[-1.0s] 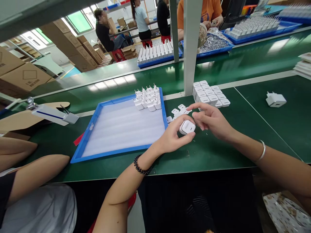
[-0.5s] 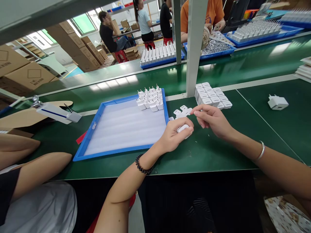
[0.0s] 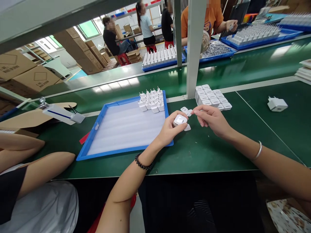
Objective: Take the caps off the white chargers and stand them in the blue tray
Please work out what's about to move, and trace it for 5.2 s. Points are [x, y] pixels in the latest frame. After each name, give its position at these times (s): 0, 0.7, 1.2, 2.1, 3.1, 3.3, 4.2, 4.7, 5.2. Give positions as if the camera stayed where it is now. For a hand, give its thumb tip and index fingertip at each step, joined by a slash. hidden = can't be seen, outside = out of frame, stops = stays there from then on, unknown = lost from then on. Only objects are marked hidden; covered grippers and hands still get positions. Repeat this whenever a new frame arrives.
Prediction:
white charger: [180, 120] [146, 110] [146, 105] [148, 110] stops
film sheet of white caps: [216, 97] [218, 97] [219, 96] [221, 90] [193, 129] [195, 134] [205, 117] [193, 130] [208, 112]
left hand: [188, 123]/[187, 121] [149, 114]/[146, 110] [149, 111]/[148, 99] [190, 115]/[187, 106] [193, 117]/[200, 123] [192, 117]/[192, 130] [187, 118]/[186, 129] [194, 119]/[189, 126] [180, 113]/[181, 112]
right hand: [193, 111]/[192, 116] [210, 94]/[209, 98] [220, 97]/[223, 93] [226, 85]/[231, 76] [189, 126]/[194, 127] [191, 127]/[195, 130] [202, 107]/[206, 108] [190, 119]/[194, 124] [206, 98]/[209, 105]

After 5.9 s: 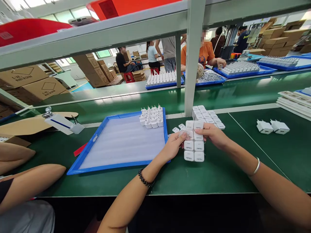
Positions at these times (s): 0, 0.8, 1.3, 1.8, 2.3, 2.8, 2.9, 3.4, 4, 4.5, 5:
film sheet of white caps: [194, 141] [197, 128] [194, 135] [195, 133] [208, 117] [196, 126] [196, 125] [199, 126] [208, 117] [193, 138] [197, 140]
left hand: [189, 132]/[187, 143] [183, 137]/[184, 129] [190, 135]/[188, 142] [184, 131]/[180, 140] [176, 128]/[175, 137] [192, 136]/[185, 139] [192, 136]/[185, 139] [189, 135]/[184, 142] [186, 134]/[181, 143] [188, 132]/[191, 133] [187, 132]/[188, 142]
right hand: [193, 130]/[198, 135] [195, 122]/[198, 124] [190, 139]/[189, 133] [194, 135]/[193, 129] [205, 120]/[204, 115] [193, 128]/[192, 120] [193, 129]/[192, 120] [196, 127]/[195, 121] [209, 116]/[206, 110] [192, 138]/[188, 134] [195, 139]/[191, 136]

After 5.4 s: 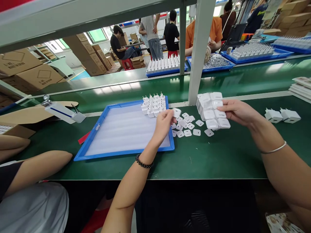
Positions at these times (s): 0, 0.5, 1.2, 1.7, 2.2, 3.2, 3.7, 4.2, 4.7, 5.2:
film sheet of white caps: [214, 111] [206, 131] [206, 134] [204, 135] [203, 135] [206, 122] [205, 127] [205, 127] [205, 126] [203, 122]
left hand: [177, 112]/[178, 121] [191, 122]/[193, 115] [190, 121]/[197, 110] [194, 124]/[197, 114] [194, 122]/[198, 115] [193, 123]/[186, 131] [203, 129]/[195, 136] [201, 127]/[194, 135] [201, 128]/[197, 134] [193, 122]/[186, 133]
right hand: [213, 110]/[209, 108] [199, 125]/[195, 124] [197, 120]/[196, 122] [195, 122]/[194, 124] [194, 124]/[191, 125] [203, 109]/[201, 110] [197, 115]/[198, 117] [199, 114]/[199, 117] [199, 114]/[198, 116] [203, 108]/[203, 110]

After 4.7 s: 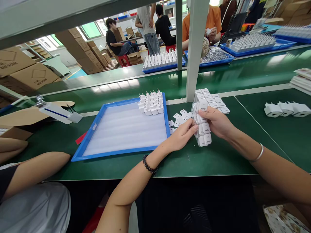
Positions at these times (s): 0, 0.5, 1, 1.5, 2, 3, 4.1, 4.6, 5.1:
film sheet of white caps: [202, 124] [201, 119] [203, 115] [207, 112] [202, 115] [202, 119] [210, 106] [211, 111] [200, 129]
left hand: [199, 126]/[194, 132] [190, 120]/[183, 131] [193, 119]/[188, 129] [188, 116]/[183, 128] [196, 122]/[188, 131] [195, 134]/[193, 133] [180, 118]/[182, 119] [187, 125]/[192, 126] [190, 119]/[184, 117]
right hand: [196, 111]/[195, 114] [200, 105]/[200, 106] [206, 102]/[204, 100] [210, 98]/[210, 98] [202, 103]/[201, 102] [197, 107]/[199, 108] [215, 95]/[212, 93] [211, 98]/[208, 99] [193, 120]/[193, 116]

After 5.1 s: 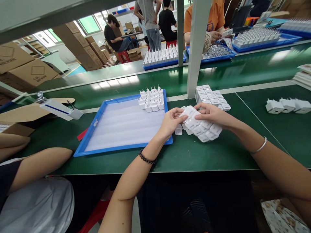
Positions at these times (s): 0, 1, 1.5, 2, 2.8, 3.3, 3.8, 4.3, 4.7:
film sheet of white caps: [201, 125] [195, 119] [194, 120] [193, 126] [199, 126] [201, 128] [199, 121] [200, 130] [203, 125]
left hand: [191, 115]/[184, 113] [195, 122]/[192, 115] [198, 120]/[189, 102] [191, 115]/[189, 106] [190, 113]/[185, 110] [184, 105]/[178, 120] [191, 114]/[185, 115] [195, 124]/[189, 131] [188, 117]/[186, 118]
right hand: [193, 116]/[193, 112] [195, 109]/[196, 113] [197, 101]/[197, 111] [191, 113]/[194, 119] [195, 111]/[203, 116] [197, 112]/[201, 117] [196, 109]/[206, 115] [192, 117]/[200, 123] [199, 109]/[206, 116]

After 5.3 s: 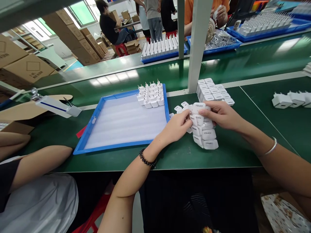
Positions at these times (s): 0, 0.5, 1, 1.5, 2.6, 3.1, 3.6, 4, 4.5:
film sheet of white caps: [203, 126] [202, 124] [203, 124] [211, 109] [202, 122] [212, 112] [208, 116] [221, 100] [206, 114]
left hand: [190, 121]/[191, 124] [195, 119]/[193, 119] [192, 117]/[196, 119] [188, 113]/[187, 105] [195, 123]/[191, 128] [195, 114]/[188, 118] [192, 117]/[185, 126] [185, 114]/[179, 124] [201, 122]/[199, 122]
right hand: [195, 113]/[207, 119] [195, 112]/[212, 116] [197, 109]/[204, 115] [215, 92]/[216, 97] [197, 107]/[207, 115] [212, 93]/[216, 99] [206, 99]/[211, 105] [227, 81]/[231, 88] [208, 99]/[215, 107]

